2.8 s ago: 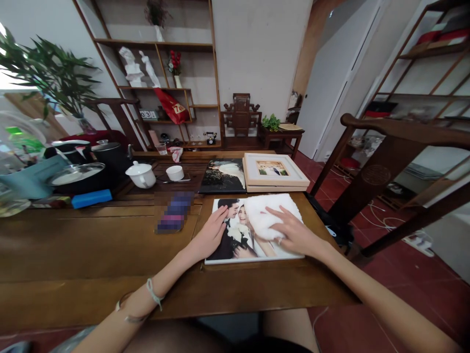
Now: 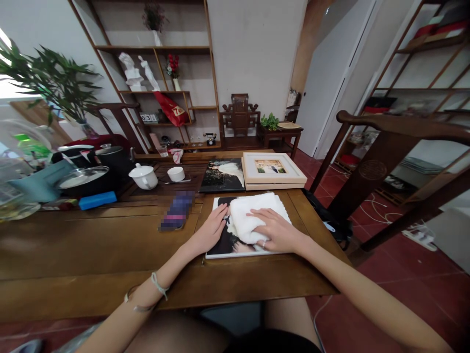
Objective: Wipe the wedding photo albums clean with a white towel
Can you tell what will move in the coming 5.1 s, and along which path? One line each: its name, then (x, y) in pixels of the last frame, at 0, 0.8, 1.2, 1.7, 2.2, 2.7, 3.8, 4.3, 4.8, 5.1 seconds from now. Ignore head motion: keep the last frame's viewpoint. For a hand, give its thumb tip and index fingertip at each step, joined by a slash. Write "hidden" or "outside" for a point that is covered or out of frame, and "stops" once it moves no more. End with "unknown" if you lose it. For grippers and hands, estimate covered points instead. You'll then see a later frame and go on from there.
white towel: (257, 218) (249, 248) (254, 227) (253, 221) (229, 202) (266, 206) (260, 210) (255, 229) (272, 211) (254, 228)
right hand: (259, 241)/(252, 233) (242, 282)/(237, 267) (244, 253)/(239, 245) (252, 243)/(240, 234) (232, 204)/(223, 202) (272, 224)/(261, 220) (267, 231)/(258, 226) (266, 249)/(259, 243) (269, 228)/(264, 221) (262, 252)/(258, 245)

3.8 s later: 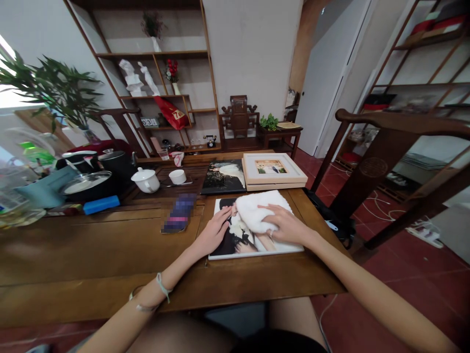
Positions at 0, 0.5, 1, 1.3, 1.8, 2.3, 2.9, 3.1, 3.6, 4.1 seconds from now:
white towel: (262, 211) (257, 229) (274, 211) (256, 228) (278, 206) (266, 206) (267, 236) (266, 212) (269, 215) (274, 215)
right hand: (269, 231)/(260, 226) (269, 249)/(262, 244) (271, 228)/(266, 222) (265, 252)/(260, 246) (277, 223)/(269, 218) (267, 222)/(260, 219) (280, 261)/(267, 257) (277, 231)/(266, 228) (276, 239)/(263, 234) (272, 230)/(263, 225)

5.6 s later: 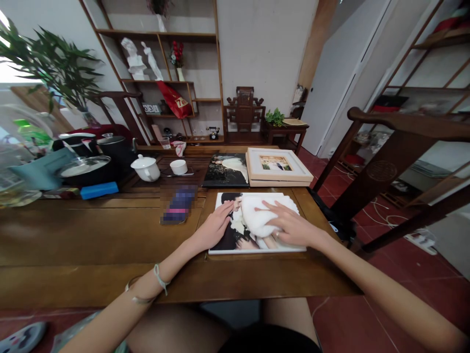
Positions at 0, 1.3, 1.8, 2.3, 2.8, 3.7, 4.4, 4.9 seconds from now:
white towel: (267, 214) (262, 217) (263, 211) (241, 199) (269, 198) (258, 201) (262, 210) (266, 230)
right hand: (278, 234)/(262, 231) (254, 236)/(243, 226) (274, 224)/(261, 224) (245, 198)/(234, 201) (274, 196)/(265, 199) (258, 216)/(246, 213) (271, 226)/(256, 224) (287, 246)/(266, 249)

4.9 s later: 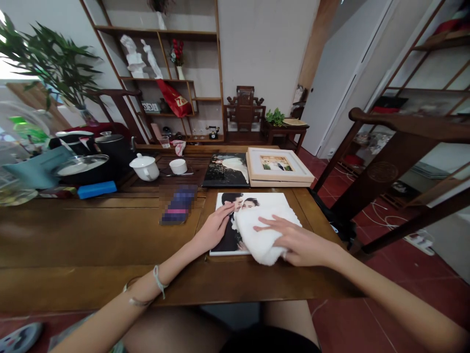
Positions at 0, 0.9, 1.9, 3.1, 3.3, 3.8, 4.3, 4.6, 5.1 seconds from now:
white towel: (267, 231) (275, 230) (261, 238) (271, 201) (270, 202) (263, 222) (256, 248) (257, 237) (251, 202)
right hand: (288, 247)/(267, 250) (296, 251)/(274, 250) (274, 263)/(255, 260) (284, 211)/(275, 214) (284, 215)/(272, 215) (271, 244)/(255, 239) (243, 281)/(233, 268) (250, 263)/(239, 253) (252, 201)/(240, 203)

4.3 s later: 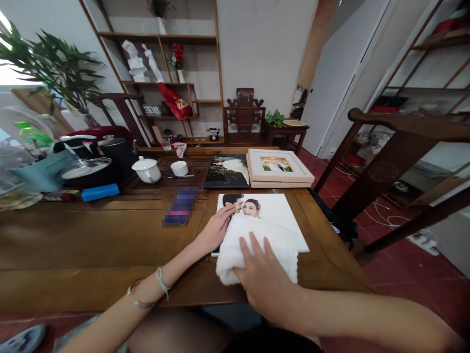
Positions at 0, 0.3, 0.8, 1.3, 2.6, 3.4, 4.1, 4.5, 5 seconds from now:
white towel: (257, 249) (258, 238) (251, 203) (256, 200) (266, 226) (276, 210) (281, 203) (263, 237) (281, 203)
right hand: (245, 281)/(234, 269) (251, 264)/(240, 253) (252, 202)/(241, 204) (262, 207)/(249, 207) (278, 247)/(264, 245) (286, 225)/(273, 222) (286, 212)/(276, 207) (284, 257)/(263, 257) (285, 216)/(273, 210)

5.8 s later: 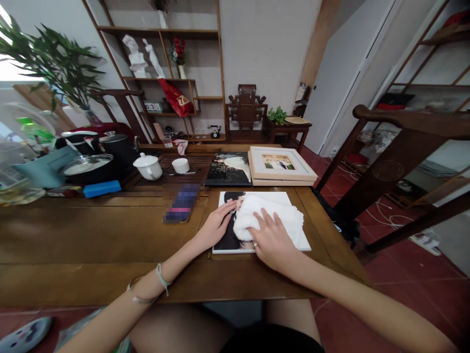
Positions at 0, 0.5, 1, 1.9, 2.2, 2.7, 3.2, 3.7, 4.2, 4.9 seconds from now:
white towel: (267, 221) (267, 215) (248, 201) (261, 234) (268, 212) (266, 231) (273, 198) (266, 237) (278, 198) (277, 201)
right hand: (257, 242)/(247, 231) (266, 232)/(255, 225) (249, 202)/(238, 203) (265, 259)/(251, 253) (268, 230)/(258, 224) (273, 255)/(260, 251) (277, 213)/(266, 210) (283, 261)/(265, 259) (284, 212)/(273, 209) (287, 214)/(278, 212)

